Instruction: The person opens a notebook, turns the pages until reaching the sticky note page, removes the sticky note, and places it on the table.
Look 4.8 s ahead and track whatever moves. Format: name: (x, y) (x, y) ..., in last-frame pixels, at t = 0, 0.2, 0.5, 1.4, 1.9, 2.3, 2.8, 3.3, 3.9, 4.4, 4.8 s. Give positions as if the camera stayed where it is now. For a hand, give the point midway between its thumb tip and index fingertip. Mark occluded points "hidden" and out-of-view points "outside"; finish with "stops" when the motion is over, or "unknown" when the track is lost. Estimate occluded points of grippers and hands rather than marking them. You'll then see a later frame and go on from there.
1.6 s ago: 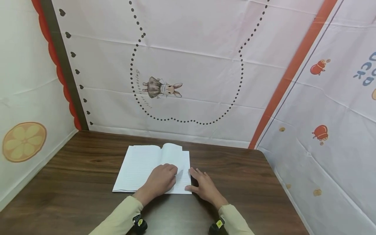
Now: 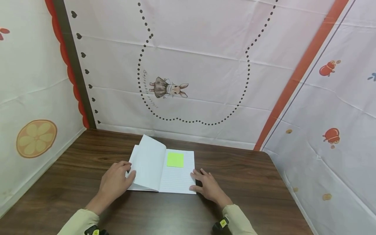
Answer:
neon green sticky note: (175, 160) (175, 160) (175, 160) (175, 160) (175, 160) (175, 160) (175, 160) (175, 160) (172, 159) (174, 156) (178, 152)
left hand: (130, 171) (127, 178) (125, 183) (141, 179) stops
right hand: (188, 181) (188, 181) (188, 181) (188, 182) (186, 175) (166, 164) (169, 164) (166, 164) (170, 159) (174, 159) (178, 154)

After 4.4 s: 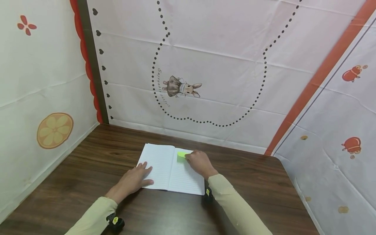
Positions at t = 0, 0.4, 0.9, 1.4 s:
neon green sticky note: (184, 155) (188, 152) (216, 156) (217, 163)
right hand: (184, 159) (189, 154) (215, 158) (217, 166)

